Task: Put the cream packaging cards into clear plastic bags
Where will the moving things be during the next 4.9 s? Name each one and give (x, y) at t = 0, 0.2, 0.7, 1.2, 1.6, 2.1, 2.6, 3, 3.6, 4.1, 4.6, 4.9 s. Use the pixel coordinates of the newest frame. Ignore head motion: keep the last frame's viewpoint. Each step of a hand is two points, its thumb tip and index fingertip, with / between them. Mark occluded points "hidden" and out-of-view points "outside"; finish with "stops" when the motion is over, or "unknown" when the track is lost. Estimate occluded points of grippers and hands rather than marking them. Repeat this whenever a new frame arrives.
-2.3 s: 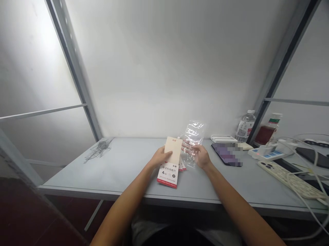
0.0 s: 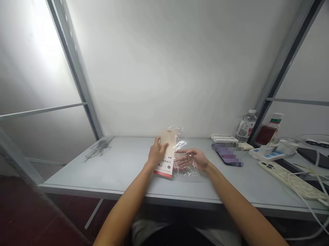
cream card with red and white label: (167, 153) (166, 152) (168, 153) (177, 147) (178, 149) (180, 147) (181, 147) (182, 148) (182, 149) (181, 148) (179, 151) (178, 152)
left hand: (167, 144)/(163, 139) (167, 144)/(162, 139) (165, 142)/(163, 139) (170, 144)/(176, 146) (172, 147)/(175, 152) (174, 148)/(178, 152) (175, 152)/(177, 155) (176, 154)/(173, 155) (175, 152)/(174, 156) (167, 141)/(175, 150) (175, 149)/(176, 154) (175, 151)/(175, 155)
right hand: (186, 153)/(176, 153) (185, 154)/(174, 153) (176, 155)/(172, 158) (182, 146)/(177, 152) (182, 148)/(177, 154) (182, 146)/(179, 152) (182, 147)/(180, 151) (181, 147)/(179, 151) (180, 150)/(177, 154) (180, 150)/(176, 150) (177, 154)/(174, 156) (177, 156)/(173, 156)

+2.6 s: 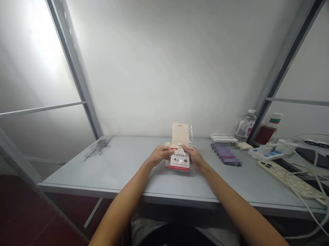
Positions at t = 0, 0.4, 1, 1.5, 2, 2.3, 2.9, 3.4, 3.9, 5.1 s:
cream card with red and white label: (180, 146) (181, 147) (181, 149) (181, 147) (178, 150) (178, 151) (178, 151) (178, 151) (177, 152) (174, 155)
clear plastic bag: (182, 147) (182, 147) (180, 147) (180, 147) (178, 149) (178, 150) (178, 150) (178, 150) (177, 151) (174, 155)
left hand: (175, 151)/(176, 154) (175, 153)/(173, 155) (175, 152)/(174, 155) (167, 140)/(174, 149) (174, 148)/(175, 153) (174, 150)/(175, 154) (173, 148)/(175, 154) (173, 149)/(175, 155) (174, 149)/(174, 155) (168, 150)/(166, 154)
right hand: (182, 146)/(180, 150) (181, 147)/(178, 150) (179, 149)/(176, 153) (179, 150)/(175, 149) (177, 154)/(173, 155) (176, 155)/(172, 156) (176, 156)/(172, 156) (177, 155)/(173, 156) (176, 156)/(172, 157) (183, 146)/(185, 143)

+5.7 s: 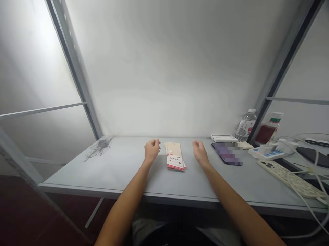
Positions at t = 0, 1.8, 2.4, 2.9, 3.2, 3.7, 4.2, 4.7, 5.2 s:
left hand: (159, 140)/(161, 145) (171, 157)/(172, 159) (170, 160)/(173, 160) (171, 159)/(171, 161) (172, 158)/(171, 162) (172, 156)/(171, 161) (171, 155)/(171, 162) (171, 156)/(170, 162) (169, 153)/(170, 149)
right hand: (194, 142)/(192, 143) (179, 154)/(180, 158) (179, 157)/(180, 162) (179, 157)/(180, 163) (180, 158)/(182, 164) (179, 159)/(182, 164) (178, 159)/(181, 165) (177, 159)/(181, 165) (177, 157)/(178, 160)

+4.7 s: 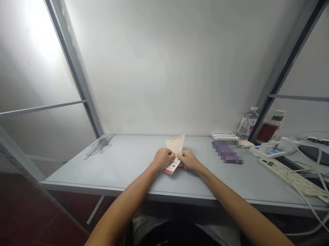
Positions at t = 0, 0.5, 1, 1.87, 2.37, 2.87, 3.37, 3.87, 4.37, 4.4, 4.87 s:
cream card with red and white label: (176, 155) (175, 155) (178, 152) (173, 148) (174, 149) (175, 150) (175, 150) (175, 150) (173, 149) (172, 149) (167, 149)
clear plastic bag: (176, 155) (175, 155) (178, 151) (174, 148) (177, 148) (177, 149) (177, 149) (176, 149) (180, 149) (181, 149) (192, 153)
left hand: (172, 154)/(170, 160) (170, 151)/(170, 147) (170, 144)/(171, 147) (169, 143)/(169, 146) unknown
right hand: (178, 157)/(182, 163) (178, 155)/(179, 158) (179, 150)/(178, 153) (181, 146)/(182, 156) (182, 147)/(182, 154) (183, 144)/(185, 152) (183, 145)/(186, 152) (183, 145)/(185, 152) (185, 145)/(186, 152) (186, 145)/(187, 152) (197, 144)/(199, 151)

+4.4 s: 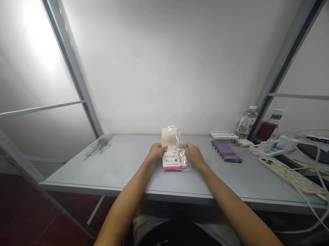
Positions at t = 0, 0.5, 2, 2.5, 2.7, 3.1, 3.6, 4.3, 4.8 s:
cream card with red and white label: (171, 148) (167, 149) (153, 150) stops
clear plastic bag: (180, 149) (191, 152) (191, 155) hidden hidden hidden hidden hidden hidden
left hand: (167, 147)/(164, 151) (164, 144)/(165, 149) (168, 149)/(162, 152) (168, 155)/(166, 158) (167, 152)/(166, 156) (175, 151)/(172, 150) (173, 154)/(173, 153) (172, 156)/(173, 157) (172, 154)/(171, 158)
right hand: (186, 144)/(187, 151) (196, 144)/(198, 150) (185, 147)/(187, 154) (180, 151)/(184, 158) (182, 148)/(182, 152) (180, 148)/(179, 151) (180, 154)/(179, 155) stops

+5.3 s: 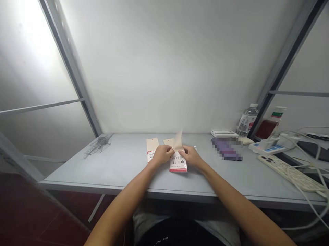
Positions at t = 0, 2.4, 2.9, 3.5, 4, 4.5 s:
cream card in clear sleeve: (178, 152) (177, 152) (176, 153) (178, 144) stops
left hand: (172, 150)/(170, 157) (172, 150)/(170, 157) (171, 151)/(171, 155) (168, 139)/(170, 142) (167, 138)/(169, 137) (171, 141)/(171, 142)

